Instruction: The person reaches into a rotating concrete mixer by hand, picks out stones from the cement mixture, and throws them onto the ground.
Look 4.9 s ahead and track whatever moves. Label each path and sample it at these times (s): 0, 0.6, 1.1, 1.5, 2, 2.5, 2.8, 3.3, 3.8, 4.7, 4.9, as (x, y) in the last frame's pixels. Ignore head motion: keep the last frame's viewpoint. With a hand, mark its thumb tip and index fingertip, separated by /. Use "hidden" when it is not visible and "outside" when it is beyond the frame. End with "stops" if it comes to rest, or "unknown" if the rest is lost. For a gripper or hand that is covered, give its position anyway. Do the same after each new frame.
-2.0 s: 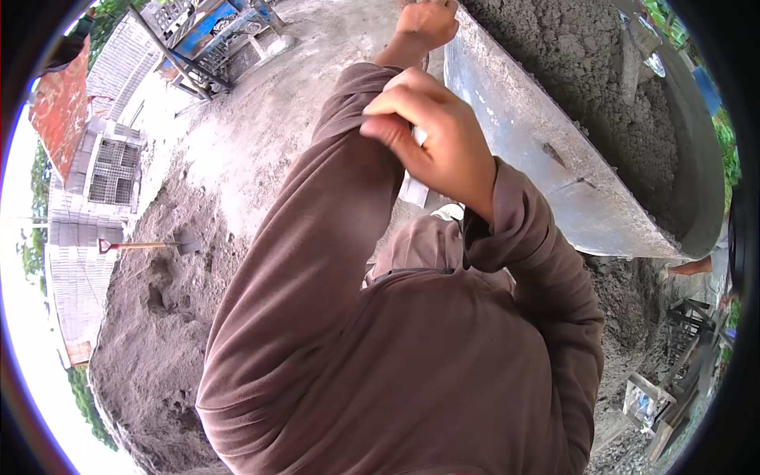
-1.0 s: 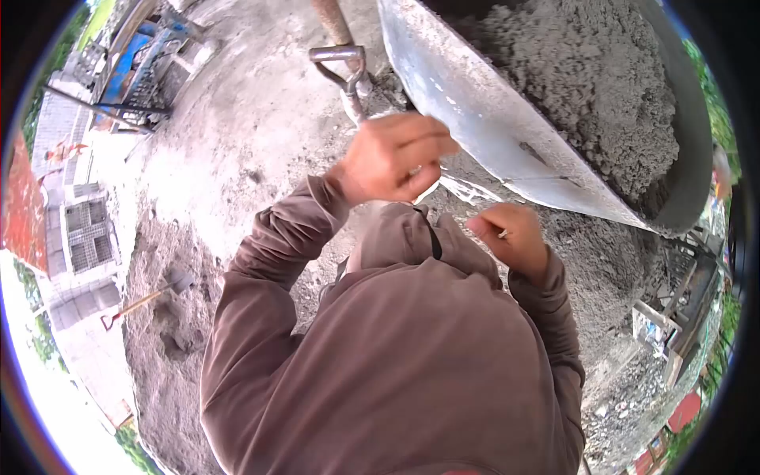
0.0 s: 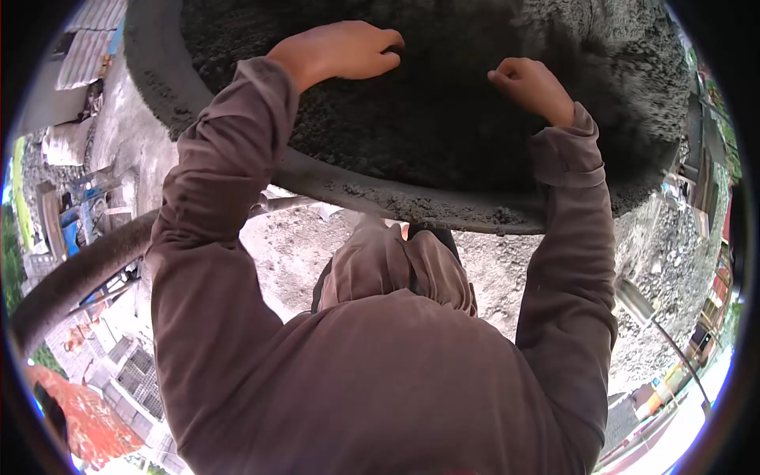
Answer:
left hand: (383, 55)/(384, 45) (345, 10)/(349, 9) (363, 16)/(357, 20) (366, 33)/(364, 33) (391, 62)/(407, 66) (373, 28)/(385, 28) outside outside outside outside outside
right hand: (492, 64)/(502, 68) (485, 117)/(491, 106) (472, 122)/(467, 112) (533, 100)/(531, 74) (474, 309)/(486, 299) (659, 402)/(666, 394) (595, 232)/(595, 228) (588, 175)/(581, 169) (468, 9)/(473, 2) (600, 33)/(592, 28) (638, 55)/(630, 51)

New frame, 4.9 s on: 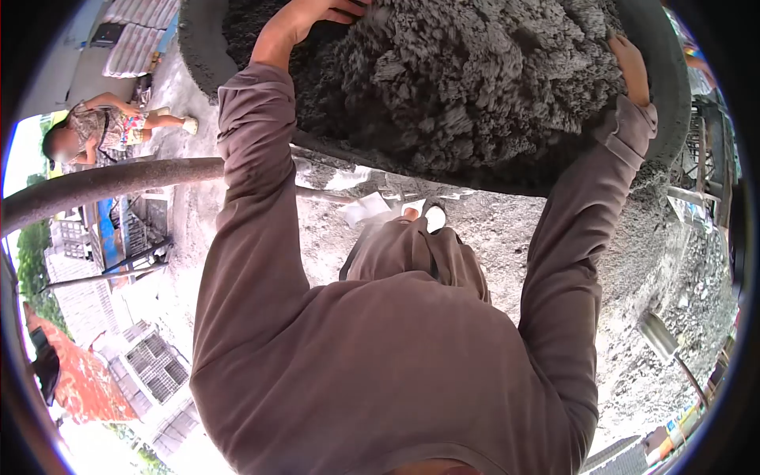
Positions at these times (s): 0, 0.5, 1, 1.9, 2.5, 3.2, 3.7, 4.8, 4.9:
large flat cement-coated stone: hidden hidden hidden hidden (506, 112) (632, 121) hidden hidden hidden
left hand: outside (343, 7)/(344, 15) (368, 32)/(361, 35) (383, 58)/(392, 56) (407, 111)/(448, 102) (374, 49)/(376, 62) (356, 74)/(360, 84) (311, 87)/(317, 97) (310, 79)/(318, 86)
right hand: (609, 26)/(607, 28) (603, 16)/(619, 21) (516, 22)/(519, 23) (373, 78)/(369, 68) (518, 116)/(518, 106) (645, 151)/(621, 100) outside/(627, 461) (534, 64)/(490, 54) unknown

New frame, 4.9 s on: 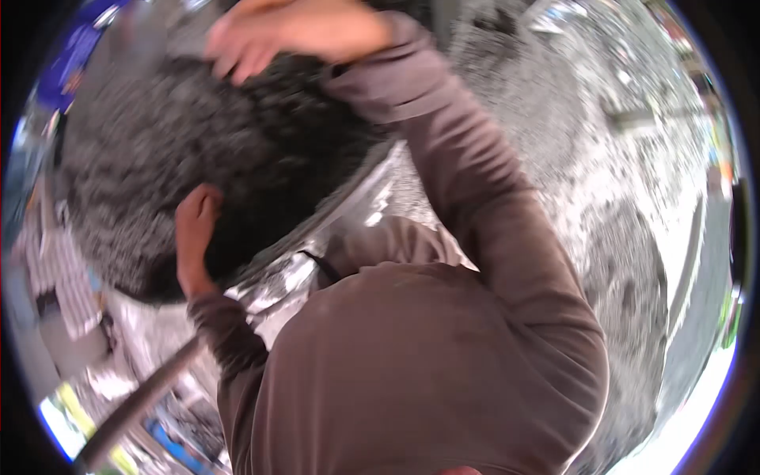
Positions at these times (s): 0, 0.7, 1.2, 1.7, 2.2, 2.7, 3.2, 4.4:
left hand: (209, 196)/(217, 196) (133, 231)/(127, 212) (154, 208)/(168, 183) (143, 209)/(142, 199) (167, 196)/(170, 183) (178, 200)/(186, 188) (195, 192)/(201, 191) (202, 188)/(208, 187)
right hand: (226, 28)/(221, 47) (194, 123)/(193, 95) (264, 138)/(252, 100) (207, 109)/(193, 96) (261, 56)/(259, 51) (293, 108)/(294, 98) (260, 156)/(250, 156) (299, 145)/(299, 134)

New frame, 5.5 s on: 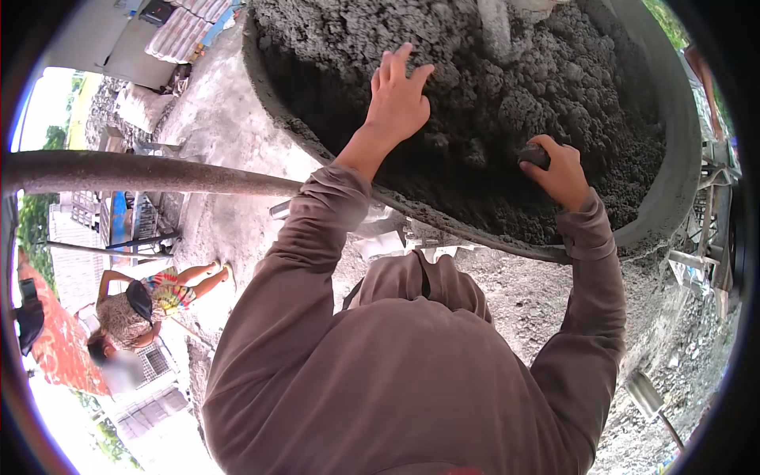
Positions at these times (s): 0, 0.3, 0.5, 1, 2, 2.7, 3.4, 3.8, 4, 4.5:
round cement-coated stone: (533, 157) (521, 139) (500, 114) (517, 172) hidden hidden hidden hidden hidden hidden
left hand: (416, 90)/(428, 64) (379, 49)/(376, 16) (413, 19)/(412, 9) (495, 176)/(511, 153) (326, 83)/(336, 74) (454, 160)/(514, 164) (440, 153)/(449, 148) (427, 164)/(445, 156) (428, 152)/(440, 142) (428, 156)/(436, 147)
right hand: (525, 162)/(532, 143) (507, 144)/(516, 120) (482, 120)/(493, 95) (510, 172)/(529, 150) (525, 396)/(524, 400) (575, 278)/(586, 263) (500, 164)/(502, 153) (468, 186)/(467, 148) (476, 187)/(479, 158) (469, 190)/(469, 168)

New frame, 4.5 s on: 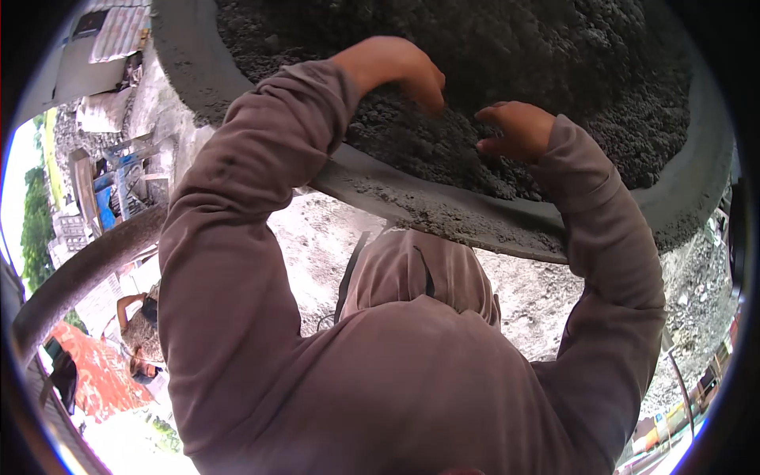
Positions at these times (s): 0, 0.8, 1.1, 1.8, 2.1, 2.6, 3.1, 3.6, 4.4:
left hand: (423, 107)/(432, 89) (370, 15)/(363, 14) outside (290, 44)/(277, 2) (421, 172)/(449, 115) (373, 167)/(383, 89) (481, 237)/(527, 229) outside (402, 13)/(412, 2)
right hand: (485, 149)/(481, 115) (524, 82)/(534, 56) (535, 48)/(552, 9) (492, 72)/(525, 79) (475, 104)/(475, 43) (564, 160)/(587, 111) (630, 220)/(643, 187) unknown

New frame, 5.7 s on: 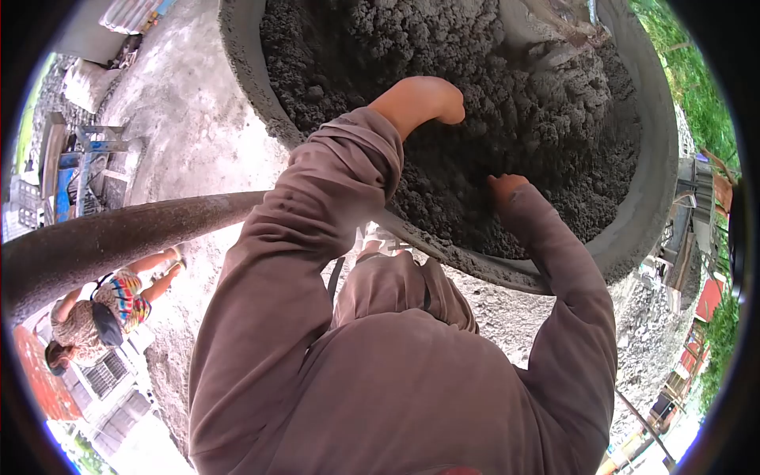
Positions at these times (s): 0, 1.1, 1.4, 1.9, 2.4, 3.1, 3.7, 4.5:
oblong cement-coated stone: hidden (519, 194) (525, 184) (538, 176) (564, 201) (616, 207) (515, 185) (587, 167)
left hand: (450, 107)/(445, 108) (448, 82)/(453, 77) (416, 11)/(424, 4) outside (297, 34)/(306, 19) (373, 25)/(386, 9) (453, 90)/(457, 85) (439, 90)/(442, 87)
right hand: (502, 196)/(495, 178) (517, 203)/(529, 184) (522, 193)/(536, 173) (529, 182)/(546, 161) (552, 205)/(578, 186) (606, 204)/(631, 201) (509, 188)/(521, 169) (590, 158)/(598, 160)

